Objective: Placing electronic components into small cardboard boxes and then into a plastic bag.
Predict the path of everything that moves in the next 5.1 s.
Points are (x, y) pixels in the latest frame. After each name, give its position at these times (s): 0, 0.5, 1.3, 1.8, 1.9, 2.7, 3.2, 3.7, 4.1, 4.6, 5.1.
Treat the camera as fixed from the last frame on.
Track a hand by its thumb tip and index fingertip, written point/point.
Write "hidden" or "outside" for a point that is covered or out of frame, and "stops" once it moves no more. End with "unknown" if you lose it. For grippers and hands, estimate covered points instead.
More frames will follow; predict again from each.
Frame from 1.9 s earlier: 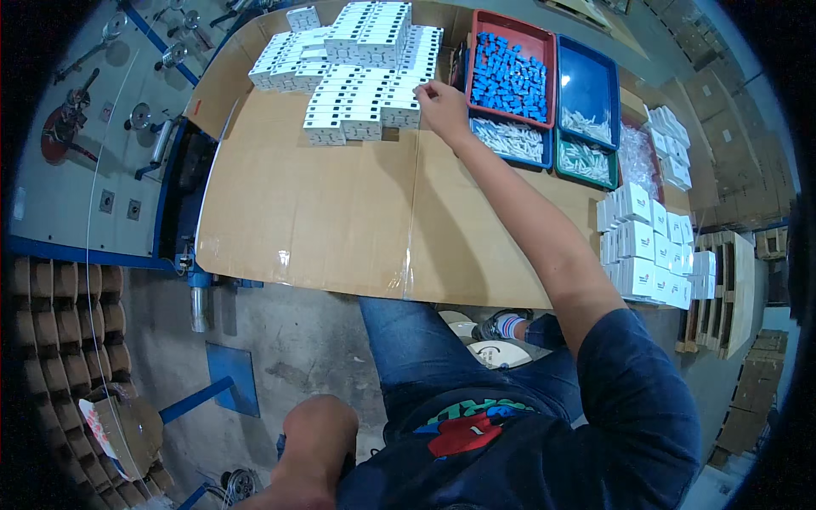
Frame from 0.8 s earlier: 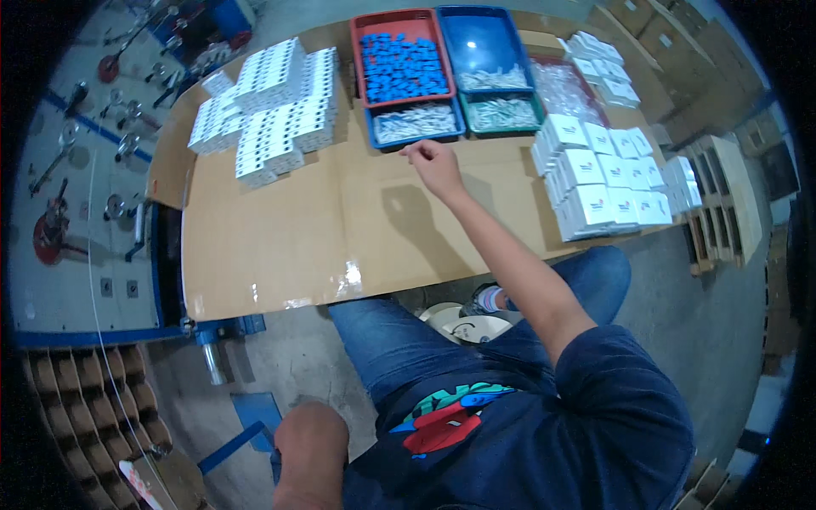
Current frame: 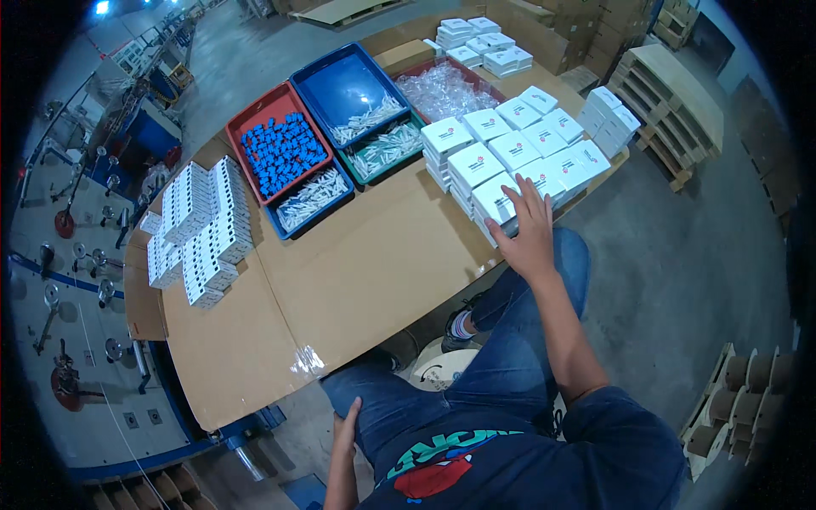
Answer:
small white cardboard box: (500, 199) (500, 199) (523, 216) (551, 237) (545, 236) (476, 246) (470, 224) (466, 223) stops
left hand: (357, 400)/(348, 401) (334, 369)/(338, 376) (314, 354)/(337, 358) (306, 364)/(317, 369) (317, 370)/(309, 374) (394, 282)/(417, 287) (469, 208)/(489, 222) (460, 200)/(484, 212) (454, 200)/(480, 206) stops
right hand: (494, 220)/(506, 191) (484, 227)/(499, 197) (513, 235)/(526, 210) (538, 255)/(555, 231) (536, 256)/(551, 233) (480, 277)/(478, 214) (462, 249)/(475, 205) (455, 244)/(468, 196) (457, 248)/(467, 197) (467, 247)/(470, 196) (466, 244)/(467, 197)

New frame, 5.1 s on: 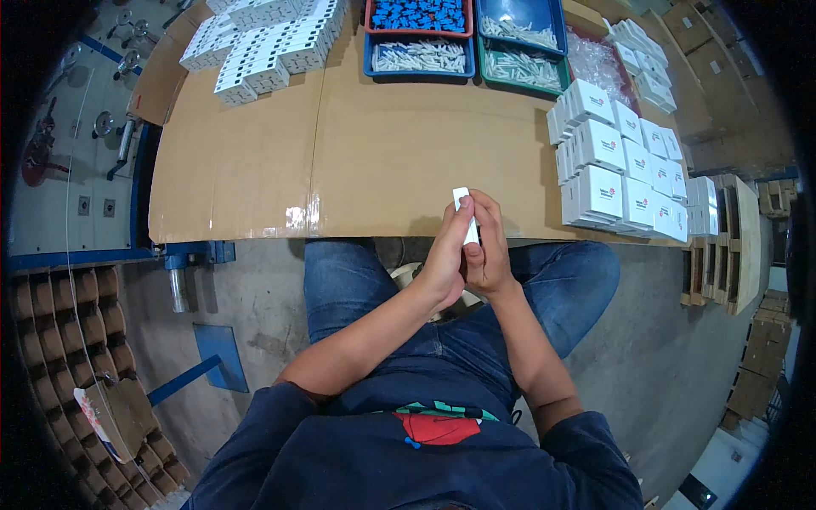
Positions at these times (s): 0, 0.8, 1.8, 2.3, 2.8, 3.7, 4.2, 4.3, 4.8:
small white cardboard box: (467, 217) (452, 253) (464, 230) stops
left hand: (459, 200)/(478, 206) (462, 258)/(449, 218) (462, 216)/(475, 221) (463, 220)/(475, 218) (458, 226)/(476, 223) stops
right hand: (467, 244)/(469, 198) (490, 240)/(468, 224) (459, 252)/(463, 204) (467, 260)/(464, 210) (467, 261)/(463, 213) stops

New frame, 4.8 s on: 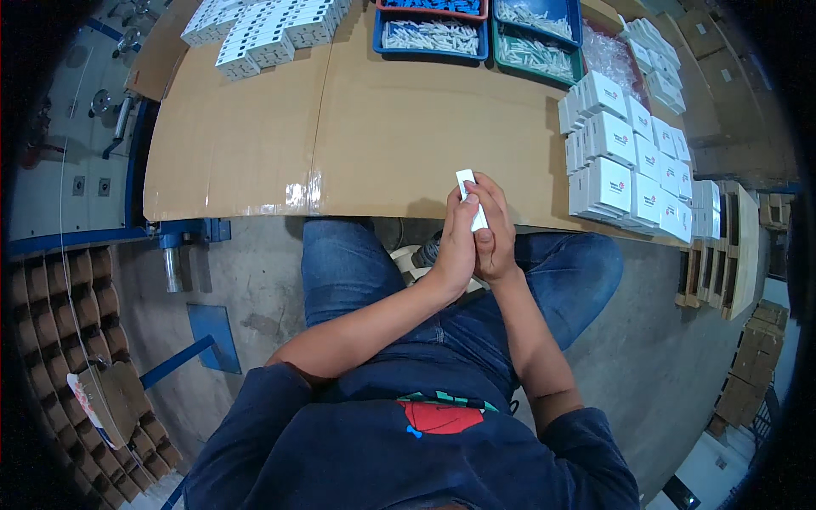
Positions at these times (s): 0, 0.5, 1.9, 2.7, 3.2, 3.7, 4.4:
small white cardboard box: (472, 201) (467, 194) (418, 210) (438, 209) (444, 206) (450, 202) (459, 202)
left hand: (465, 194)/(478, 188) (454, 185)/(477, 186) (396, 163)/(424, 178) (420, 183)/(454, 187) (430, 185)/(461, 189) (439, 185)/(470, 191) (454, 188)/(477, 195)
right hand: (482, 230)/(469, 184) (471, 226)/(469, 175) (410, 224)/(422, 180) (427, 222)/(433, 178) (436, 223)/(440, 176) (442, 226)/(446, 176) (461, 230)/(458, 180)

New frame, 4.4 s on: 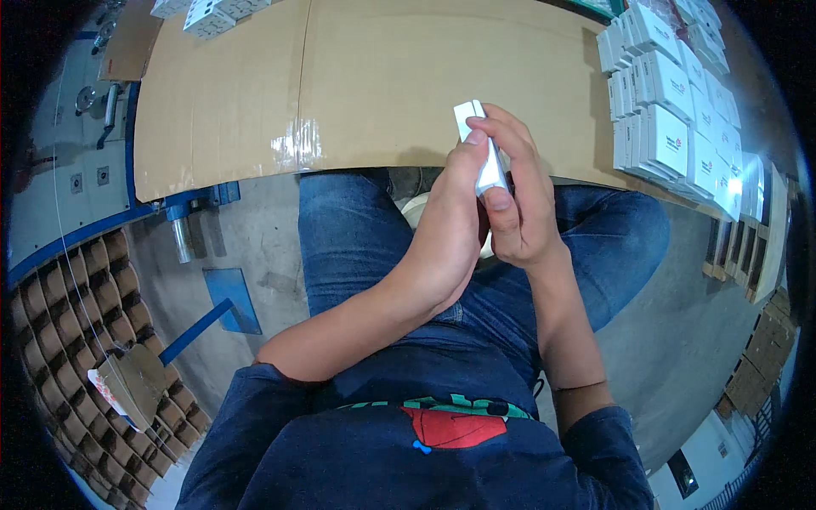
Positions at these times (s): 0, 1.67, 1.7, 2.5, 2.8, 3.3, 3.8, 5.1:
small white cardboard box: (482, 149) (473, 154) (473, 155) (487, 157) (490, 150) (461, 157) (439, 157) (471, 170)
left hand: (473, 129)/(506, 140) (462, 136)/(496, 143) (462, 136)/(496, 143) (490, 166)/(455, 105) (501, 202)/(456, 91) (455, 131)/(491, 135) (414, 131)/(466, 131) (463, 144)/(494, 155)
right hand: (485, 190)/(480, 119) (485, 190)/(471, 126) (486, 190)/(471, 126) (549, 184)/(518, 96) (507, 185)/(495, 111) (453, 212)/(463, 135) (465, 196)/(470, 150) (458, 229)/(467, 128)

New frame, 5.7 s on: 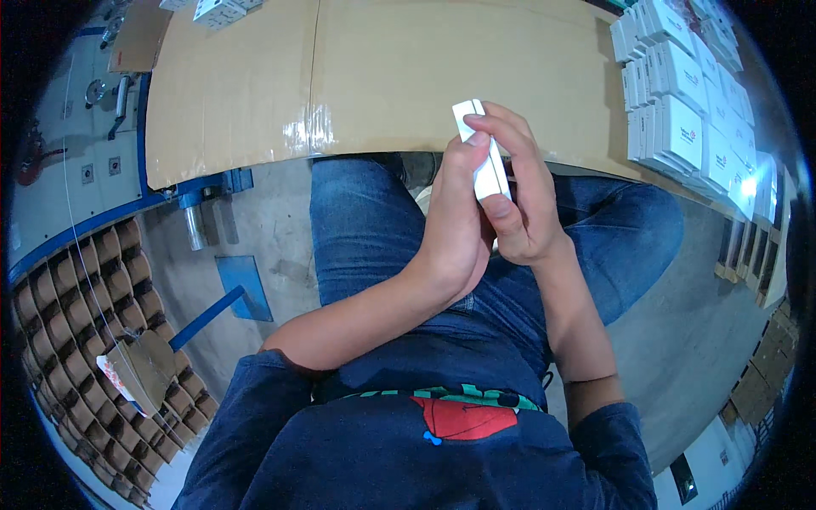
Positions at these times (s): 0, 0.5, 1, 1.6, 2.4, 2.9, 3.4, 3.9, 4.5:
small white cardboard box: (483, 150) (484, 151) (486, 151) (477, 151) (479, 147) (479, 148) (477, 154) (486, 146) (497, 161)
left hand: (466, 133)/(501, 132) (466, 133)/(501, 135) (465, 129)/(505, 135) (446, 121)/(495, 127) (454, 124)/(500, 129) (455, 125)/(501, 127) (472, 146)/(457, 95) (462, 117)/(507, 130) (496, 150)/(496, 117)
right hand: (480, 206)/(476, 116) (482, 209)/(479, 115) (473, 213)/(494, 95) (475, 209)/(478, 95) (466, 195)/(483, 101) (475, 194)/(483, 100) (518, 135)/(485, 108) (477, 187)/(480, 106) (492, 240)/(492, 123)

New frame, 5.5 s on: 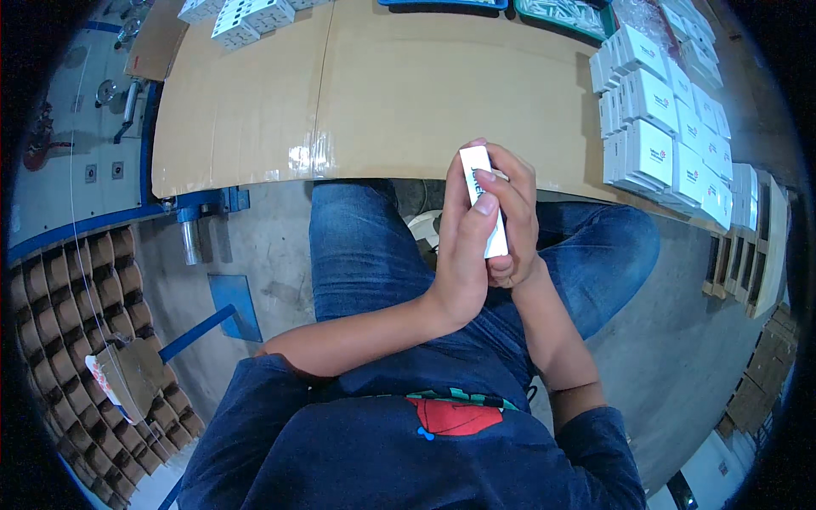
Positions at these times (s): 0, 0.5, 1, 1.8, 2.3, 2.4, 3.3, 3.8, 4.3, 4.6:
small white cardboard box: (485, 201) (483, 201) (481, 199) (447, 163) (426, 158) (428, 156) (440, 217) (450, 212) (460, 204) (452, 182)
left hand: (484, 196)/(481, 154) (483, 195)/(481, 155) (478, 192)/(481, 156) (415, 130)/(460, 136) (414, 146)/(428, 130) (424, 152)/(422, 124) (460, 257)/(421, 200) (462, 246)/(435, 208) (479, 235)/(445, 152) (486, 224)/(433, 124)
right hand: (496, 260)/(478, 169) (502, 260)/(478, 169) (504, 254)/(475, 170) (520, 181)/(507, 124) (494, 157)/(489, 152) (492, 162)/(488, 157) (445, 263)/(459, 174) (454, 261)/(464, 171) (478, 244)/(473, 166) (525, 214)/(471, 167)

